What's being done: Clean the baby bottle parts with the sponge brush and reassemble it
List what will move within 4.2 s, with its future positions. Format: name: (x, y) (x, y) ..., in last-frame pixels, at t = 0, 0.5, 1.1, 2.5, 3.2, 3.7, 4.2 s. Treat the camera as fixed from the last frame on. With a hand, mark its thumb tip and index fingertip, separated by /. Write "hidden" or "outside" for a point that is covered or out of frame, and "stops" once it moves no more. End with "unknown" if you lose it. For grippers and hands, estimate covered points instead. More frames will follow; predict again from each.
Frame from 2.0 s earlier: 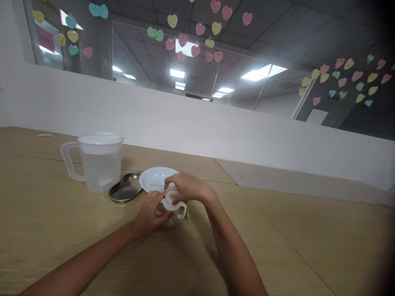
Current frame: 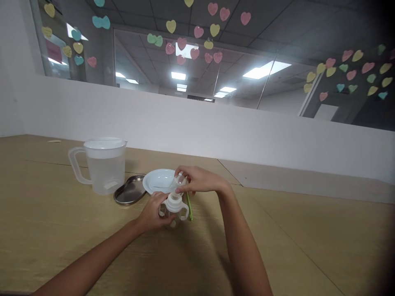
white screw collar ring: (175, 200) (175, 200) (175, 200) (175, 198) (175, 190) (175, 163) (169, 170)
clear silicone nipple: (176, 193) (176, 193) (176, 193) (176, 193) (177, 184) (180, 160) (173, 167)
bottle straw with white weight: hidden (173, 215) (173, 215) (173, 215) (172, 205) (166, 175) (163, 181)
left hand: (175, 215)/(175, 199) (175, 215)/(175, 198) (174, 215)/(174, 195) (172, 211)/(174, 197) (172, 211)/(173, 195) (173, 208)/(170, 184) (164, 196)/(165, 181)
right hand: (176, 193)/(176, 179) (170, 184)/(173, 180) (173, 177)/(174, 175) (170, 192)/(178, 189) (180, 182)/(176, 181) (183, 158)/(183, 155) (175, 166)/(174, 165)

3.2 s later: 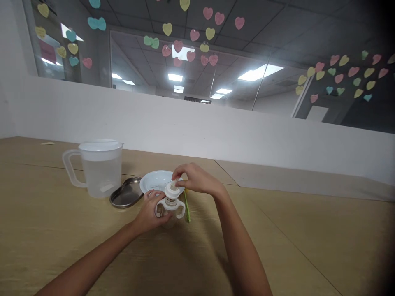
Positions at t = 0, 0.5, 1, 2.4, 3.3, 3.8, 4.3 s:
white screw collar ring: (172, 192) (173, 164) (166, 171) (180, 176) (155, 186) stops
clear silicone nipple: (174, 186) (178, 161) (170, 169) (183, 173) (160, 183) (160, 183) (165, 176)
bottle straw with white weight: (170, 206) (163, 176) (161, 182) (169, 185) hidden hidden hidden
left hand: (169, 212)/(170, 196) (170, 210)/(167, 185) (162, 198)/(163, 183) (159, 195)/(163, 194) (157, 193)/(157, 179) (158, 194)/(158, 180) (154, 192)/(154, 178)
right hand: (177, 184)/(173, 182) (180, 159)/(180, 157) (172, 168)/(171, 166) (185, 171)/(184, 170) (160, 189)/(159, 181) (161, 184)/(159, 181) (165, 173)/(162, 178)

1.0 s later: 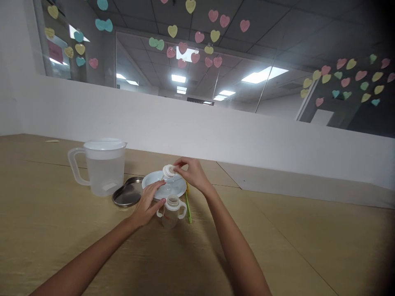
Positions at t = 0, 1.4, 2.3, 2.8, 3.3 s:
white screw collar ring: (169, 172) (182, 177) (157, 187) stops
clear silicone nipple: (173, 169) (185, 174) (162, 183) (162, 184) (167, 176)
bottle straw with white weight: (163, 183) (171, 186) hidden hidden hidden
left hand: (164, 198)/(165, 183) (161, 195)/(164, 195) (159, 193)/(159, 180) (160, 194)/(160, 180) (156, 192)/(157, 179)
right hand: (174, 169)/(174, 167) (187, 172)/(186, 171) (162, 189)/(161, 181) (163, 185)/(161, 182) (167, 174)/(164, 178)

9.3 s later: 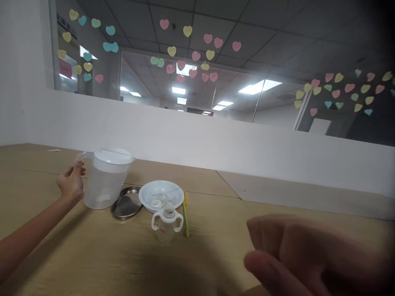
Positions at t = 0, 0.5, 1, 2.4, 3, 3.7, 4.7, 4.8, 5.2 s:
bottle straw with white weight: (170, 192) (170, 192) (170, 192) (166, 186) (163, 188) (167, 190) (167, 190) (166, 188) (137, 184)
yellow sponge brush with green handle: (185, 212) (186, 214) (194, 209) (182, 197) (181, 196) (184, 195) stops
left hand: (81, 164)/(83, 164) (73, 167)/(73, 166) (169, 191)/(168, 194) (175, 179)/(173, 178) (170, 179)/(167, 180) (175, 183)/(172, 188) (176, 182)/(171, 185) (174, 180)/(169, 182) (141, 179)/(139, 178)

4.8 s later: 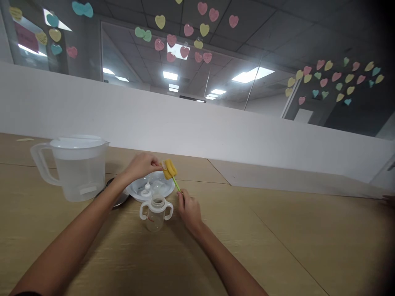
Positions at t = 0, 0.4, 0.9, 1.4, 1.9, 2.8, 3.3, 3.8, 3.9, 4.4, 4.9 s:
clear bottle cap: (158, 189) (158, 189) (158, 189) (158, 189) (158, 189) (154, 186) (154, 174) (163, 165) (167, 169) (160, 173) (158, 168)
bottle straw with white weight: (152, 177) (120, 174) (118, 180) (116, 187) (114, 194) stops
left hand: (164, 168)/(159, 170) (128, 168)/(126, 167) unknown

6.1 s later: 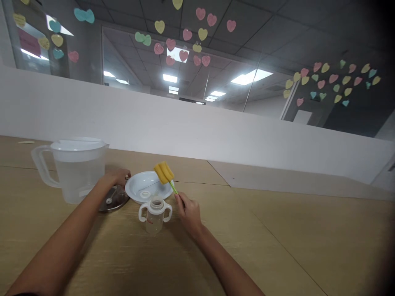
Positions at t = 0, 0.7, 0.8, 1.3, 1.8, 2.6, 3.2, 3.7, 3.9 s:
clear silicone nipple: (158, 188) (156, 183) (158, 178) (157, 168) (151, 166) (115, 188) (119, 190) (118, 187) (117, 186)
left hand: (121, 187)/(130, 178) (154, 184)/(158, 183) (156, 176)/(158, 176) (156, 163)/(156, 165) (152, 159)/(148, 161) (109, 187)/(114, 186) (117, 189)/(119, 187) (145, 185)/(145, 185) (149, 197)/(148, 193)

